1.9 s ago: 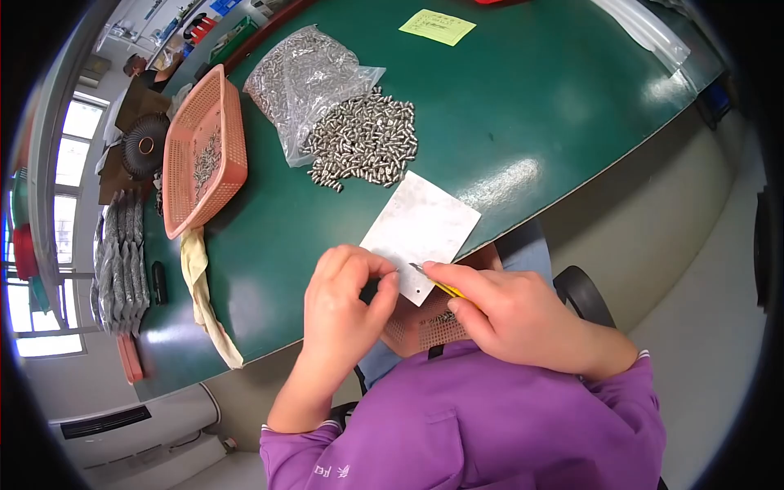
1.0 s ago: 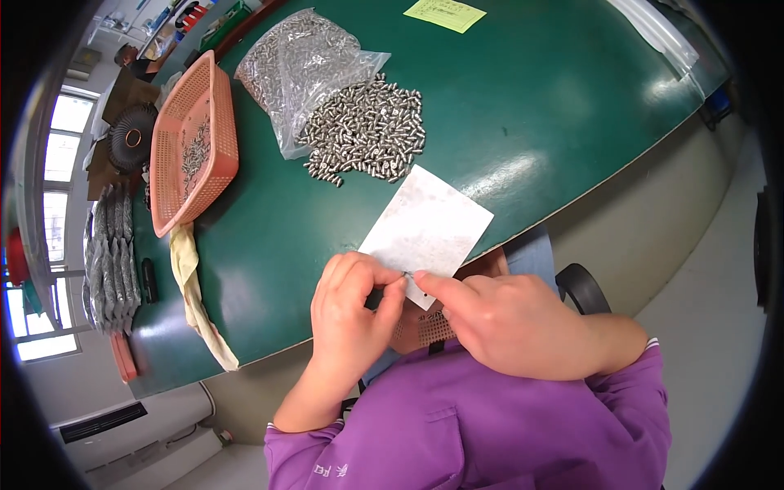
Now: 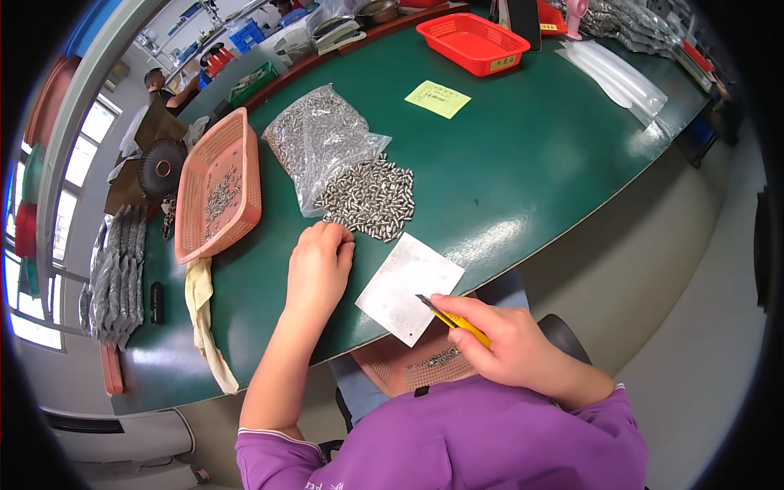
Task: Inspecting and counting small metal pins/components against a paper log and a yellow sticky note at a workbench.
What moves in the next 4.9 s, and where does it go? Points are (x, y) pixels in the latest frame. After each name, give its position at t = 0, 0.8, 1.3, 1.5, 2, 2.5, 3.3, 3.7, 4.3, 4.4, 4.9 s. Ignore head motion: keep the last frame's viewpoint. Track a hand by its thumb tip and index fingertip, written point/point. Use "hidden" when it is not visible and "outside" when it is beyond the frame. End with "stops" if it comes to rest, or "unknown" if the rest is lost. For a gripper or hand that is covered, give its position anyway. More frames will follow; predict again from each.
yellow utility knife: (456, 321) (448, 320) (420, 336) (418, 336) (399, 319) (395, 317) (451, 326) (430, 334) (397, 317) (397, 317) (420, 331)
left hand: (348, 245)/(344, 241) (382, 305)/(375, 298) (383, 324)/(377, 319) (382, 323)/(375, 320) (384, 324)/(377, 322) (381, 324)/(376, 321) (337, 242)/(335, 238) (377, 316)/(372, 314) (381, 321)/(376, 318) (381, 321)/(375, 320) (392, 341)/(389, 337)
right hand: (456, 334)/(437, 301) (450, 333)/(430, 297) (433, 350)/(409, 321) (431, 351)/(408, 320) (432, 351)/(407, 318) (431, 353)/(399, 321) (453, 339)/(433, 305) (442, 349)/(419, 317) (431, 350)/(407, 319) (429, 349)/(405, 318) (430, 344)/(408, 312)

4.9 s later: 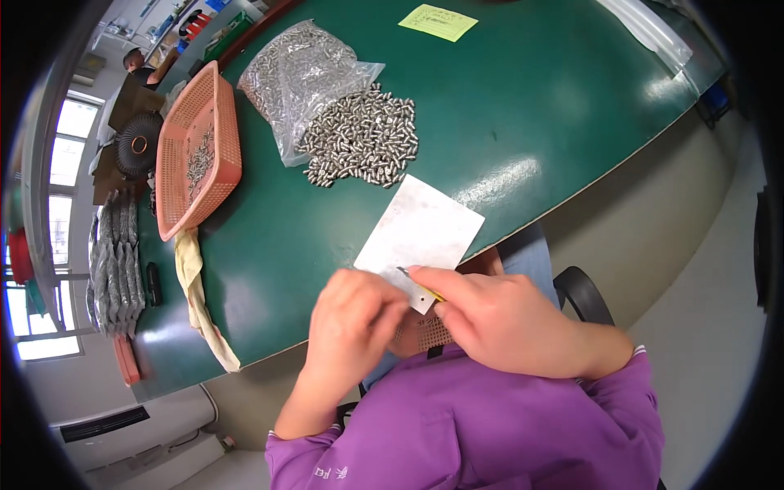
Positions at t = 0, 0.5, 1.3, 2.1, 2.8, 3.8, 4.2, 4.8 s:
yellow utility knife: (434, 294) (471, 286) (407, 278) (474, 278) (459, 289) (405, 275) (473, 286) (471, 281)
small metal pin: hidden (332, 183) (398, 276) hidden hidden hidden hidden hidden
left hand: (400, 305)/(397, 300) (326, 189)/(320, 184) (391, 285)/(380, 287) (399, 309)/(392, 297) (366, 251)/(358, 251) (391, 282)/(381, 283) (334, 214)/(328, 209) (349, 225)/(342, 223)
right hand: (445, 308)/(418, 271) (475, 300)/(452, 261) (447, 313)/(418, 280) (473, 296)/(451, 254) (465, 304)/(442, 263) (453, 309)/(415, 278) (476, 301)/(453, 261) (474, 297)/(451, 257)

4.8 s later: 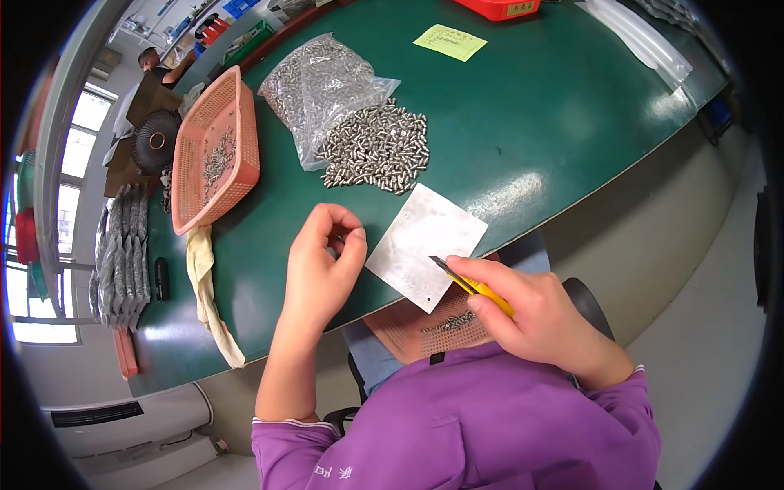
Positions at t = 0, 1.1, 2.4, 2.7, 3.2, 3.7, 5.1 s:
yellow utility knife: (473, 284) (432, 302) (497, 247) (485, 263) (478, 270) (437, 256) (487, 263)
white rectangular plate with corner hole: (425, 245) (425, 245) (433, 237) (441, 224) stops
left hand: (360, 231)/(354, 228) (389, 288)/(386, 279) (429, 302)/(385, 220) (417, 279)/(388, 202) (388, 197)/(387, 192) (415, 262)/(410, 260) (400, 189)/(396, 185)
right hand: (476, 299)/(455, 260) (445, 316)/(418, 283) (498, 262)/(484, 220) (486, 279)/(469, 235) (482, 287)/(457, 240) (474, 293)/(450, 259) (496, 278)/(476, 239)

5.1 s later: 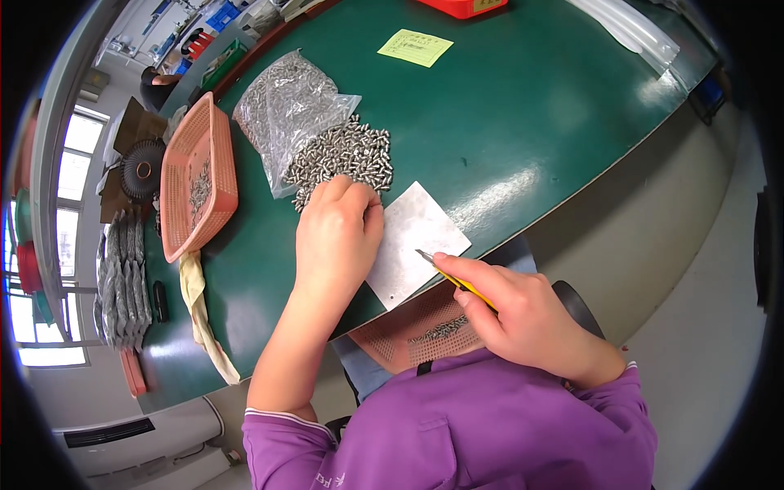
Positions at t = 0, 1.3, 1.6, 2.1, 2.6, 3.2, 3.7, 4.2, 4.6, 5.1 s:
yellow utility knife: (456, 281) (442, 287) (460, 288) (454, 285) (409, 273) (405, 272) (409, 275) (407, 273) (462, 285) (451, 290)
left hand: (370, 207)/(366, 204) (395, 297)/(392, 287) (362, 211)/(359, 207) (366, 233)/(361, 230) (391, 276)/(381, 277) stops
right hand: (467, 295)/(442, 258) (453, 302)/(430, 263) (468, 304)/(444, 265) (466, 303)/(441, 267) (446, 316)/(423, 274) (451, 318)/(420, 274) (447, 318)/(422, 277) (451, 319)/(424, 274) (473, 303)/(447, 262) (462, 306)/(437, 269)

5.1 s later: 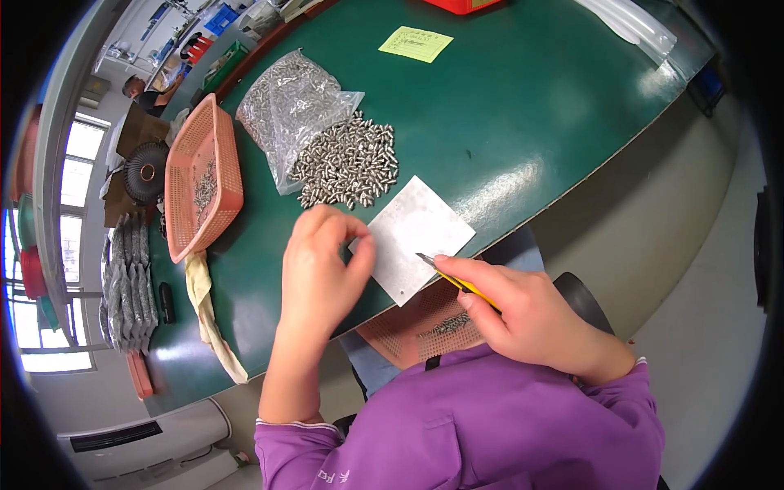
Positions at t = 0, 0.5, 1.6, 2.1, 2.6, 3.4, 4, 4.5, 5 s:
yellow utility knife: (458, 282) (410, 270) (454, 287) (445, 286) (412, 272) (454, 285) (440, 288) (411, 274) (410, 274)
left hand: (363, 241)/(358, 236) (390, 277)/(385, 272) (347, 216)/(341, 215) (379, 265)/(372, 263) (392, 277)/(384, 279) (347, 215)/(341, 213) (386, 273)/(377, 272) (389, 277)/(382, 278) (391, 278)/(385, 278)
right hand: (469, 298)/(443, 262) (453, 314)/(424, 273) (466, 303)/(438, 263) (458, 302)/(431, 265) (453, 314)/(426, 273) (466, 299)/(439, 262) (453, 306)/(428, 269) (450, 312)/(426, 275) (457, 312)/(428, 275)

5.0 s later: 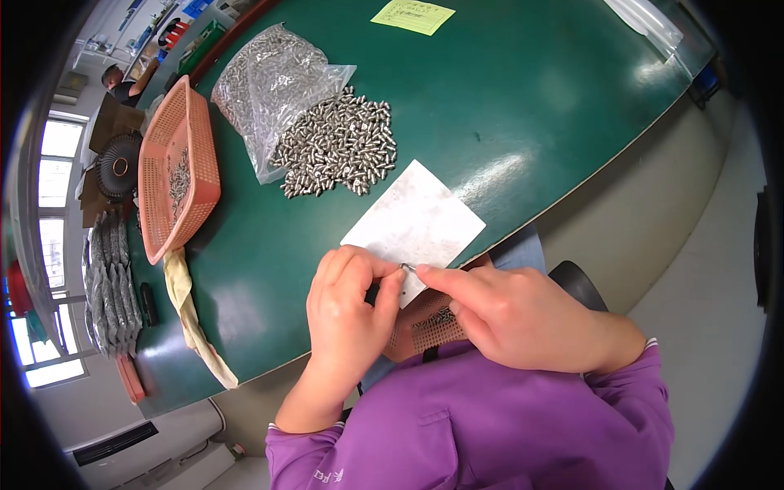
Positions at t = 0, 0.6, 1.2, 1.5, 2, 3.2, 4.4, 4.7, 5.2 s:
yellow utility knife: (413, 269) (465, 283) (459, 283) (442, 283) (413, 261) (470, 275) (412, 269) stops
left hand: (389, 272)/(383, 274) (348, 224)/(341, 221) (350, 231)/(344, 229) (388, 267)/(380, 267) (390, 266)/(381, 272) (327, 214)/(319, 211) (386, 273)/(382, 268) (387, 272)/(385, 272) (393, 282)/(390, 279)
right hand: (464, 310)/(433, 272) (476, 298)/(449, 257) (469, 299)/(441, 259) (460, 303)/(433, 265) (461, 305)/(427, 263) (480, 293)/(453, 251) (456, 312)/(430, 272) (454, 313)/(425, 270) (457, 308)/(428, 264)

